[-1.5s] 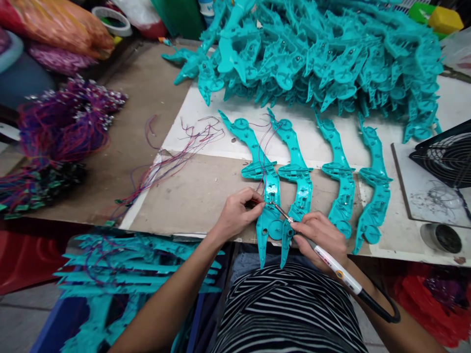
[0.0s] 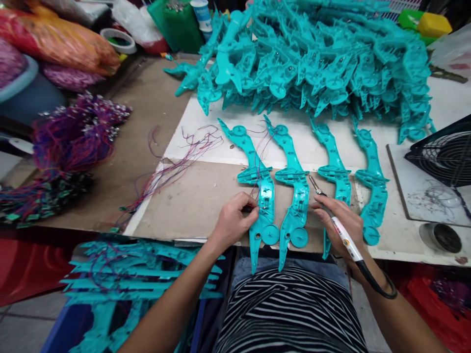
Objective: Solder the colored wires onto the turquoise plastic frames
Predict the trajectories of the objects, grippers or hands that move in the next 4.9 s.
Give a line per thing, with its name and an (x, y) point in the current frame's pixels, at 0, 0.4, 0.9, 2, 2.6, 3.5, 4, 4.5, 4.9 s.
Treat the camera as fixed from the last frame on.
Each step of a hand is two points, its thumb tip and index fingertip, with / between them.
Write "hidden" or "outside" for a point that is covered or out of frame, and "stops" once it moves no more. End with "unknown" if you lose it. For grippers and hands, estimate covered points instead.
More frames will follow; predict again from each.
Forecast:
white and black soldering iron: (340, 229) (332, 218) (342, 219) (324, 216) (322, 219) (395, 186) (454, 225) (442, 183) (321, 168)
red and blue wire lead: (259, 169) (248, 177) stops
red and blue wire lead: hidden hidden hidden (147, 182) (40, 51) (280, 110) (322, 203) (320, 196) (289, 170)
left hand: (255, 208)/(255, 211) (261, 155)/(254, 148) (245, 131)/(245, 135) (125, 198)/(120, 203) outside unknown
right hand: (316, 209)/(311, 197) (311, 199)/(308, 188) (318, 198)/(314, 186) (304, 210)/(305, 187) (303, 206)/(302, 189) (319, 184)/(325, 114) (361, 194)/(355, 166) (356, 177)/(343, 154) (297, 160)/(286, 150)

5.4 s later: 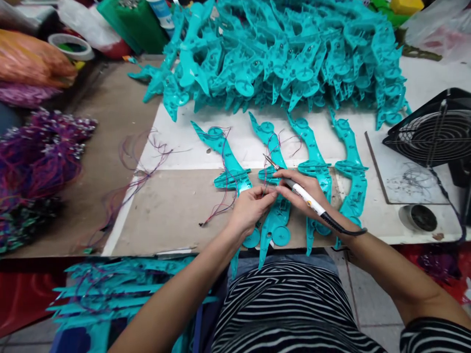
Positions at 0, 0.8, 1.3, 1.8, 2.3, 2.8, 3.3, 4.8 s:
white and black soldering iron: (305, 197) (350, 259) (347, 265) (355, 255) (304, 206) (310, 213) (354, 253) (353, 256)
left hand: (284, 193)/(277, 197) (276, 210)/(275, 213) (275, 210)/(274, 213) (275, 211)/(274, 212) (275, 211)/(275, 211) (284, 200)/(282, 204) stops
right hand: (279, 186)/(271, 176) (312, 233)/(303, 230) (310, 236)/(303, 234) (315, 228)/(306, 219) (282, 191)/(271, 181) (287, 196)/(279, 186) (315, 224)/(308, 222) (315, 226)/(307, 223)

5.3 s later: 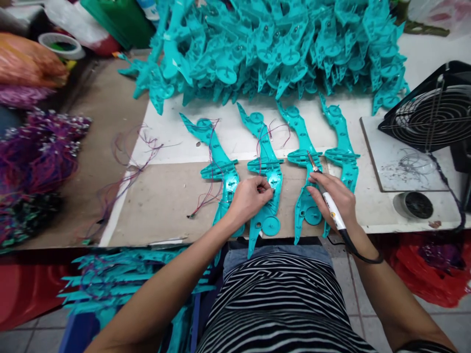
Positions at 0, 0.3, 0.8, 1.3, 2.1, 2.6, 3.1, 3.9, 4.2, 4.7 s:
white and black soldering iron: (331, 208) (329, 206) (328, 202) (318, 203) (302, 205) (299, 206) (302, 205) (300, 208) stops
turquoise plastic frame: (268, 167) (268, 167) (255, 166) (217, 164) stops
red and blue wire lead: (261, 154) (260, 153) (212, 163) stops
red and blue wire lead: hidden hidden hidden hidden (87, 183) (87, 183) (87, 183) (153, 186) (163, 187) (163, 187)
left hand: (268, 191)/(270, 194) (271, 192)/(269, 190) (261, 200)/(255, 180) (206, 195)/(190, 178) (49, 195)/(31, 203) (47, 203)/(39, 203) (60, 201)/(51, 192) (153, 204)/(161, 204) (134, 200)/(106, 191) (130, 173)/(130, 164)

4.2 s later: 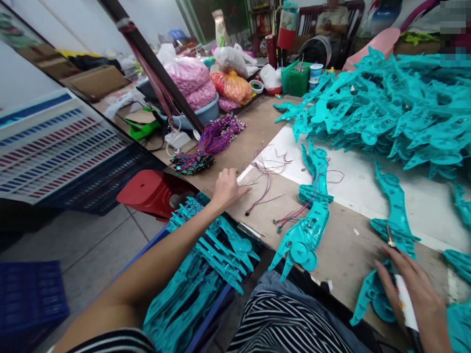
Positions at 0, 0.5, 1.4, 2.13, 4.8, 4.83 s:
white and black soldering iron: (404, 297) (403, 296) (402, 297) (405, 297) outside outside
red and blue wire lead: hidden (260, 164) (257, 152) (252, 144) hidden hidden
left hand: (248, 186)/(240, 173) (257, 169)/(258, 163) (264, 139)/(259, 140) (260, 126)/(256, 127) unknown
right hand: (383, 269)/(385, 243) (377, 265)/(384, 242) (378, 263)/(382, 244) (379, 264)/(383, 244) outside outside

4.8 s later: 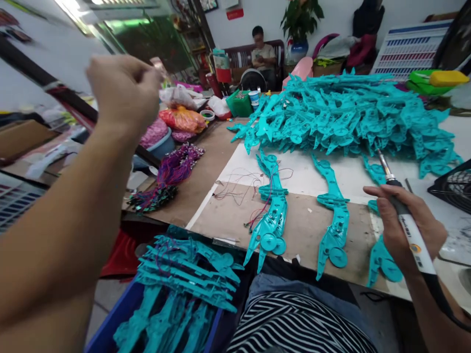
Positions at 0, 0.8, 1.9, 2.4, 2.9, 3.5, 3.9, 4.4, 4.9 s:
white and black soldering iron: (414, 239) (465, 236) (374, 237) (420, 292) (414, 296) (413, 295) (418, 298) (375, 243) (365, 237)
red and blue wire lead: hidden (350, 206) (334, 197) (328, 197) stops
right hand: (375, 198)/(382, 181) (395, 219)/(393, 200) (347, 220)/(345, 210) (373, 255)/(364, 250) (369, 259)/(360, 254) (369, 260)/(362, 255) (372, 259)/(363, 254) (346, 225)/(341, 212) (340, 218)/(333, 208)

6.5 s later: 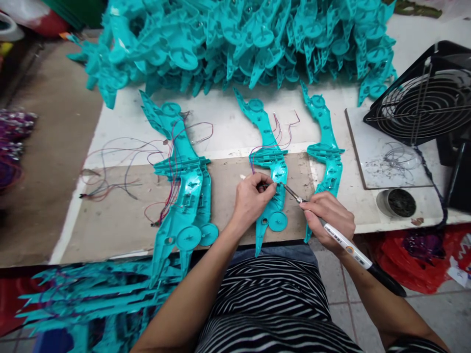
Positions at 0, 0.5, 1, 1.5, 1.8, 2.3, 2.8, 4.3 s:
white and black soldering iron: (343, 240) (342, 240) (346, 242) (343, 240) (349, 241) (365, 236) (338, 203) (286, 216)
turquoise plastic frame: (272, 158) (272, 158) (272, 158) (272, 158) (272, 158) (272, 158) (273, 160) (179, 164)
red and blue wire lead: (116, 175) (116, 175) (116, 175) (116, 175) (116, 175) (116, 175) (116, 175) outside
left hand: (274, 185)/(274, 187) (274, 185)/(274, 187) (274, 185)/(274, 187) (274, 185)/(274, 187) (275, 185)/(274, 188) (274, 185)/(274, 188) (283, 204)/(274, 176) unknown
right hand: (307, 210)/(298, 208) (306, 211)/(298, 208) (308, 209)/(301, 208) (307, 210)/(298, 208) (313, 209)/(303, 206) (329, 201)/(322, 197) (318, 185)/(323, 168) (267, 200)/(267, 182)

